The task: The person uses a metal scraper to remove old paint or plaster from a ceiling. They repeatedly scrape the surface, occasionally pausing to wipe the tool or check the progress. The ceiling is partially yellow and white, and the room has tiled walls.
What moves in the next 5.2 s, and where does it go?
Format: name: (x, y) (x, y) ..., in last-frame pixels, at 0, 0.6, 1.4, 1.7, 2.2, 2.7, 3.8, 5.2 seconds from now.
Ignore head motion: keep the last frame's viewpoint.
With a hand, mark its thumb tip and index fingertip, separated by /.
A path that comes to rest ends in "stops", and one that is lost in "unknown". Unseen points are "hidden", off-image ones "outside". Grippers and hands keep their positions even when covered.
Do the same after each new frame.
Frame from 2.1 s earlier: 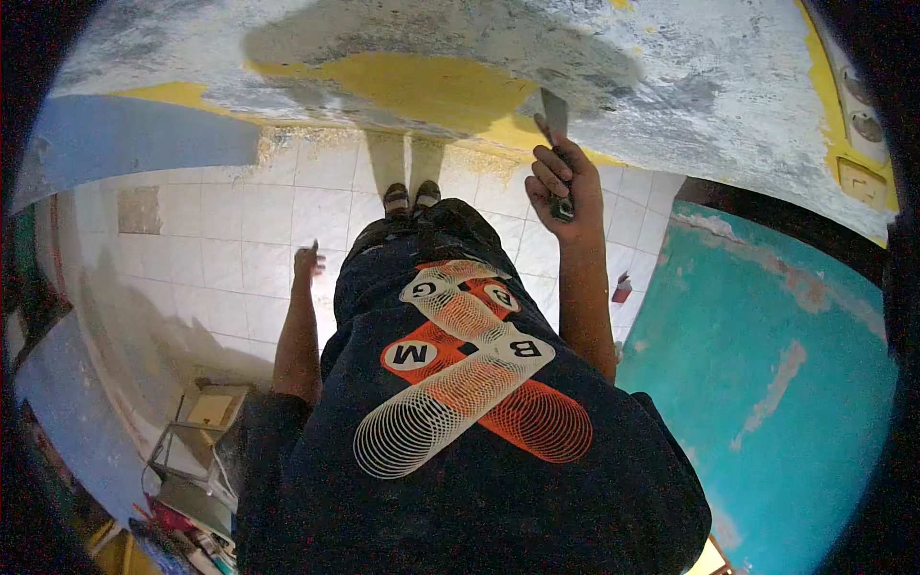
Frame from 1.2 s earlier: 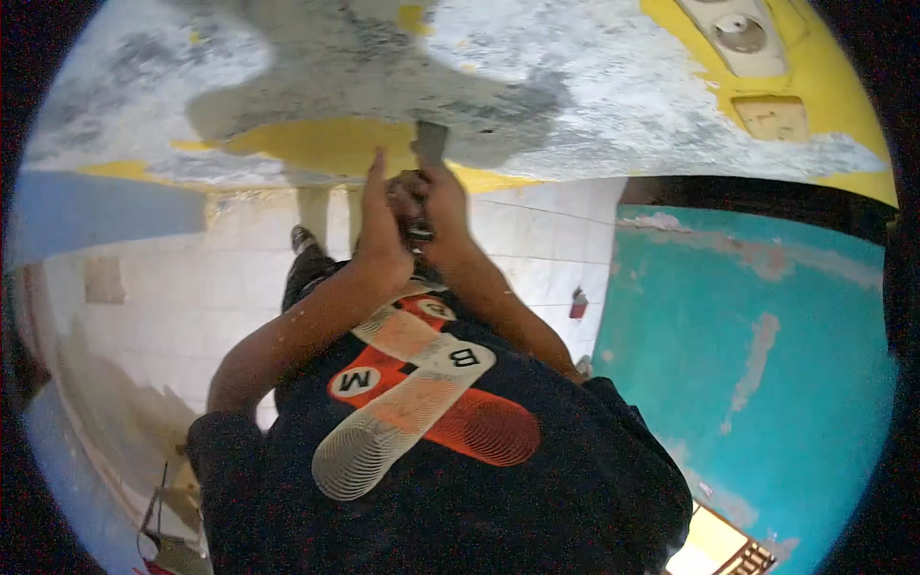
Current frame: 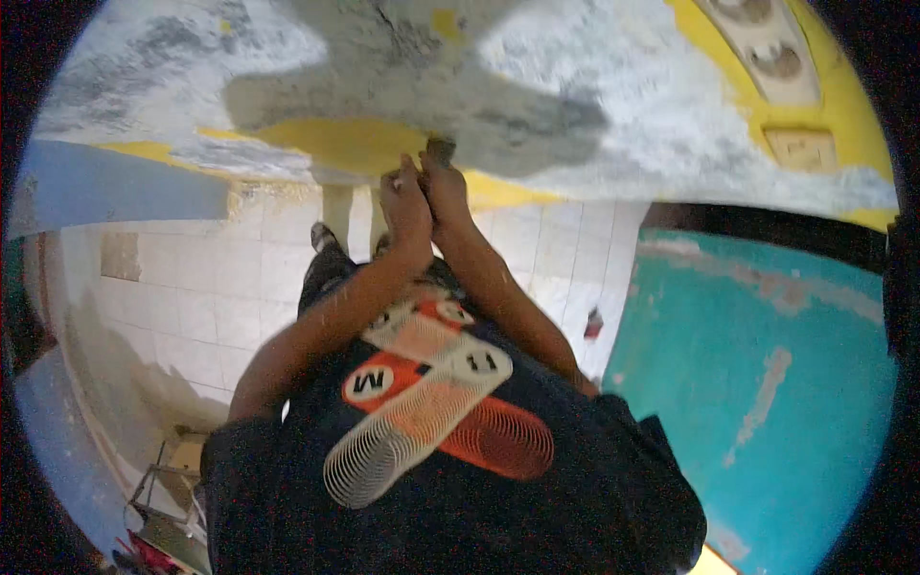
left hand: (405, 142)/(418, 153) (412, 163)/(429, 173) (391, 168)/(408, 174) (412, 171)/(421, 174) (427, 133)/(424, 149) (430, 157)/(422, 162) (434, 181)/(421, 169) (389, 150)/(407, 171)
right hand: (429, 138)/(416, 152) (439, 149)/(425, 161) (422, 158)/(416, 155) (427, 156)/(428, 158) (430, 135)/(417, 147) (441, 148)/(423, 156) (439, 148)/(432, 152) (419, 148)/(415, 156)

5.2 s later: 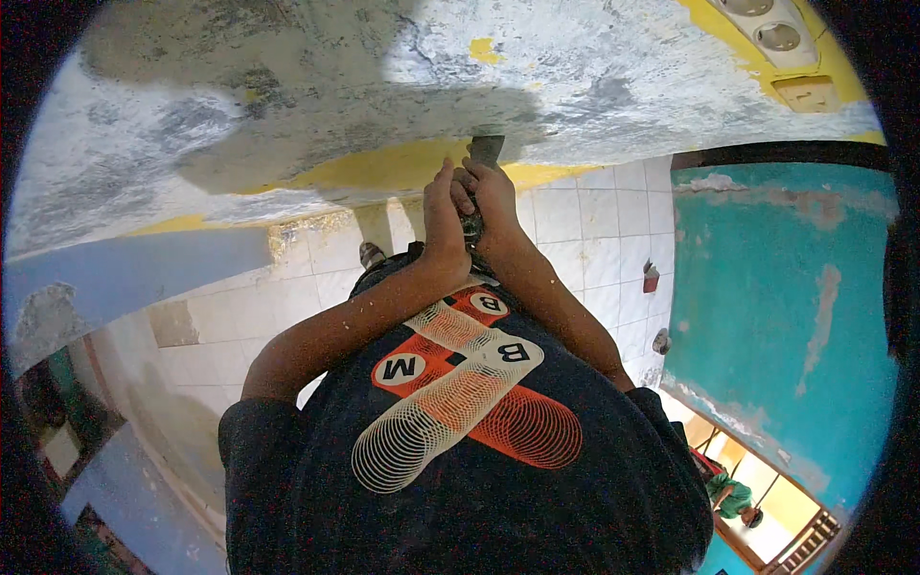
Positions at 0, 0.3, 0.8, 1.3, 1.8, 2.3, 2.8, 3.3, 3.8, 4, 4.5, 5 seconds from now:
metal scraper with dark handle: (482, 164) (475, 174) (478, 165) (475, 166) (466, 189) (472, 190) (474, 184) (467, 189) (439, 211) (418, 252) (273, 338) (248, 342)
small yellow paint flake: hidden hidden hidden hidden hidden hidden hidden hidden hidden hidden (215, 287) (184, 293)
left hand: (441, 170)/(463, 186) (454, 164)/(491, 185) (459, 165)/(464, 188) (480, 184)/(488, 181) (459, 178)/(481, 190) (470, 202)/(474, 231) (476, 195)/(476, 223) (461, 194)/(470, 209) (437, 241)/(440, 264) (401, 284)/(408, 278) (214, 305)/(209, 282) (183, 309)/(191, 307)
right hand: (468, 161)/(468, 170) (467, 167)/(460, 174) (472, 163)/(466, 173) (461, 164)/(452, 172) (471, 171)/(460, 172) (476, 167)/(474, 163) (483, 157)/(476, 156) (473, 152)/(475, 154) (455, 181)/(449, 177) (435, 193)/(428, 187) (254, 296)/(252, 290) (228, 315)/(239, 311)

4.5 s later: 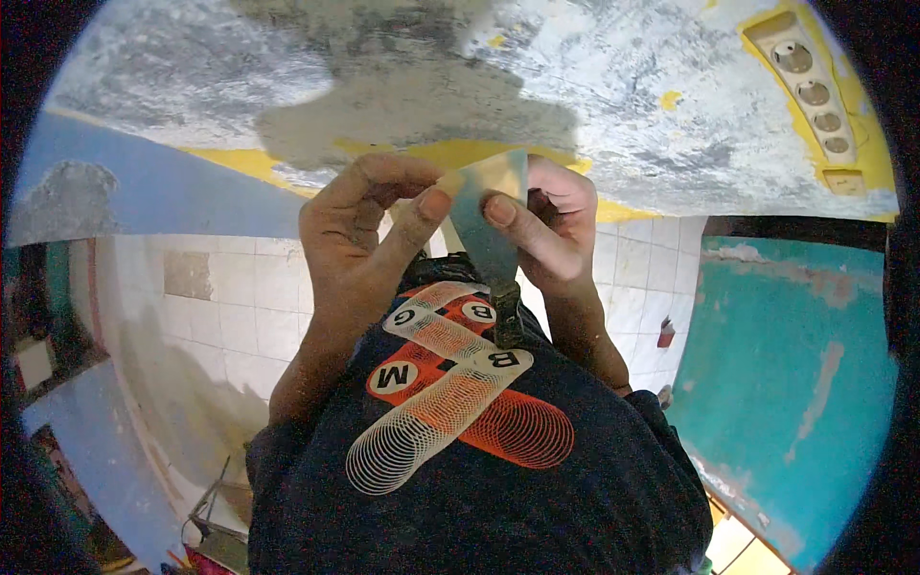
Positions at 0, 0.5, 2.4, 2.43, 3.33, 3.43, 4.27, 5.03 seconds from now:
metal scraper with dark handle: (496, 259) (450, 260) (371, 159) (374, 159) (568, 207) (563, 207) (562, 209) (584, 203)
small yellow paint flake: (448, 184) (377, 181) (285, 97) (288, 97) (315, 93) (320, 91) (348, 115) hidden
left hand: (441, 202)/(434, 178) (370, 198)/(376, 202) (279, 107)/(289, 117) (282, 107)/(292, 117) (311, 102)/(320, 107) (314, 101)/(323, 104) (343, 125)/(351, 130) (523, 194)/(518, 193)
right hand: (490, 210)/(491, 202) (437, 223)/(444, 224) (384, 214)/(384, 183) (384, 203)/(384, 177) (547, 214)/(550, 229) (544, 213)/(548, 226) (544, 209)/(545, 221) (579, 208)/(578, 222)

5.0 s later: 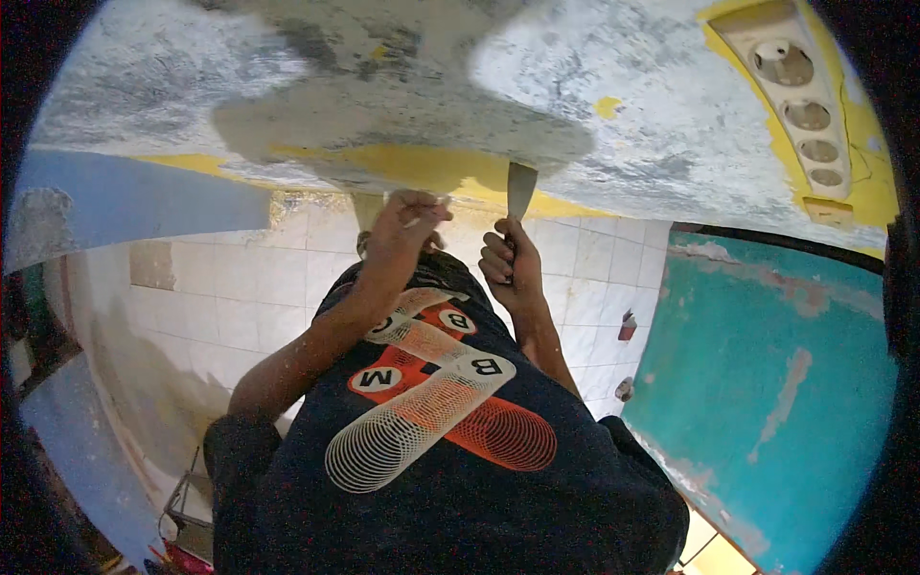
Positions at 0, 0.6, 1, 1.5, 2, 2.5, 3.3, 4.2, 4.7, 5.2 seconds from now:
metal scraper with dark handle: (516, 213) (544, 198) (534, 187) (541, 193) (536, 191) (545, 204) (512, 196) (561, 234) (555, 228) (608, 248)
left hand: (437, 211)/(435, 206) (537, 208)/(545, 227) (548, 202)/(527, 202) (558, 214)/(530, 211) (535, 182)/(546, 197) (542, 187)/(548, 194) (512, 187)/(521, 187) (558, 215)/(555, 231) (541, 209)/(532, 206) (556, 240)/(558, 222)
right hand: (511, 218)/(508, 234) (546, 197)/(552, 218) (534, 187)/(532, 204) (545, 199)/(544, 213) (547, 196)/(548, 208) (547, 200)/(545, 221) (514, 193)/(516, 206) (573, 248)/(567, 242) (594, 243)/(585, 235) (707, 276)/(678, 285)

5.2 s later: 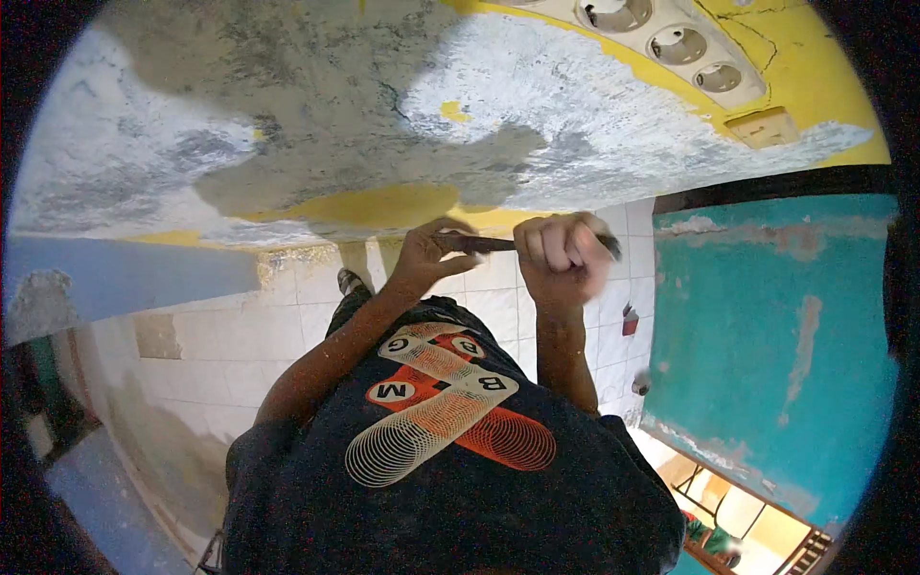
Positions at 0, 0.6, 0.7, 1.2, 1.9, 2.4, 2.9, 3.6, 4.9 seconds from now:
metal scraper with dark handle: (506, 244) (499, 261) (481, 204) (494, 224) (484, 236) (461, 171) (496, 177) (484, 267) (432, 258)
left hand: (466, 250)/(472, 232) (301, 225)/(356, 201) (300, 221)/(354, 196) (309, 214)/(360, 193) (304, 209)/(350, 191) (320, 200)/(368, 185) (318, 209)/(365, 195) (328, 218)/(367, 206) (383, 226)/(385, 236)
right hand: (601, 243)/(580, 262) (481, 382)/(536, 364) (454, 339)/(520, 327) (502, 382)/(512, 355) (457, 329)/(503, 324) (474, 275)/(503, 273) (508, 261)/(543, 267) (444, 246)/(454, 265) (497, 253)/(483, 248)

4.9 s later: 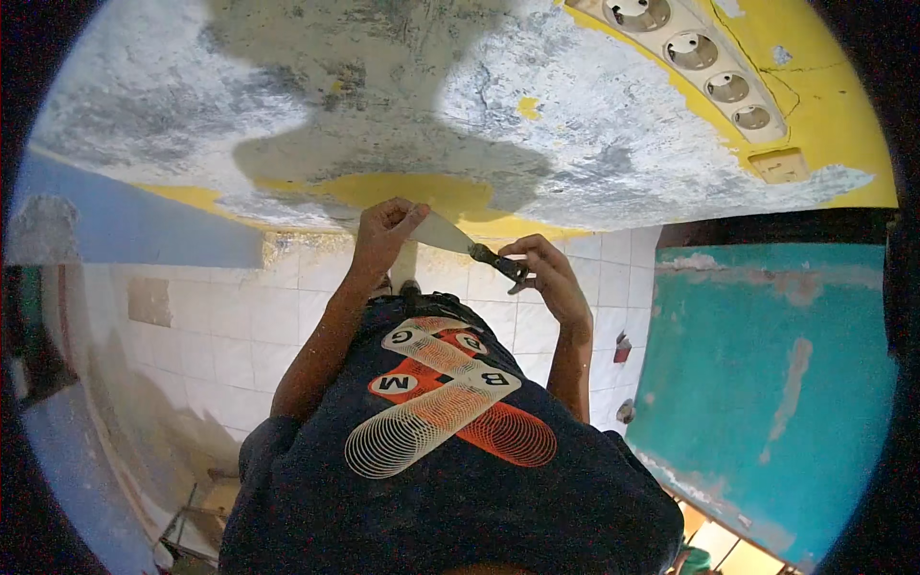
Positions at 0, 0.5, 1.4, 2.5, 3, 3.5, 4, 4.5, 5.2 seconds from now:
metal scraper with dark handle: (469, 247) (481, 264) (466, 222) (497, 209) (506, 209) (500, 209) stops
left hand: (424, 210)/(423, 220) (401, 205)/(404, 203) (381, 198)/(388, 206) (505, 274)/(496, 214) (519, 281)/(507, 229) (519, 271)/(498, 222) (520, 262)/(509, 215) (512, 258)/(497, 217) (516, 277)/(504, 224)
right hand: (534, 250)/(518, 245) (473, 273)/(465, 271) (476, 220)/(459, 214) (500, 202)/(482, 194) (507, 199)/(490, 192) (497, 197)/(499, 211) (502, 197)/(505, 205) (501, 211)/(496, 217) (505, 204)/(512, 217)

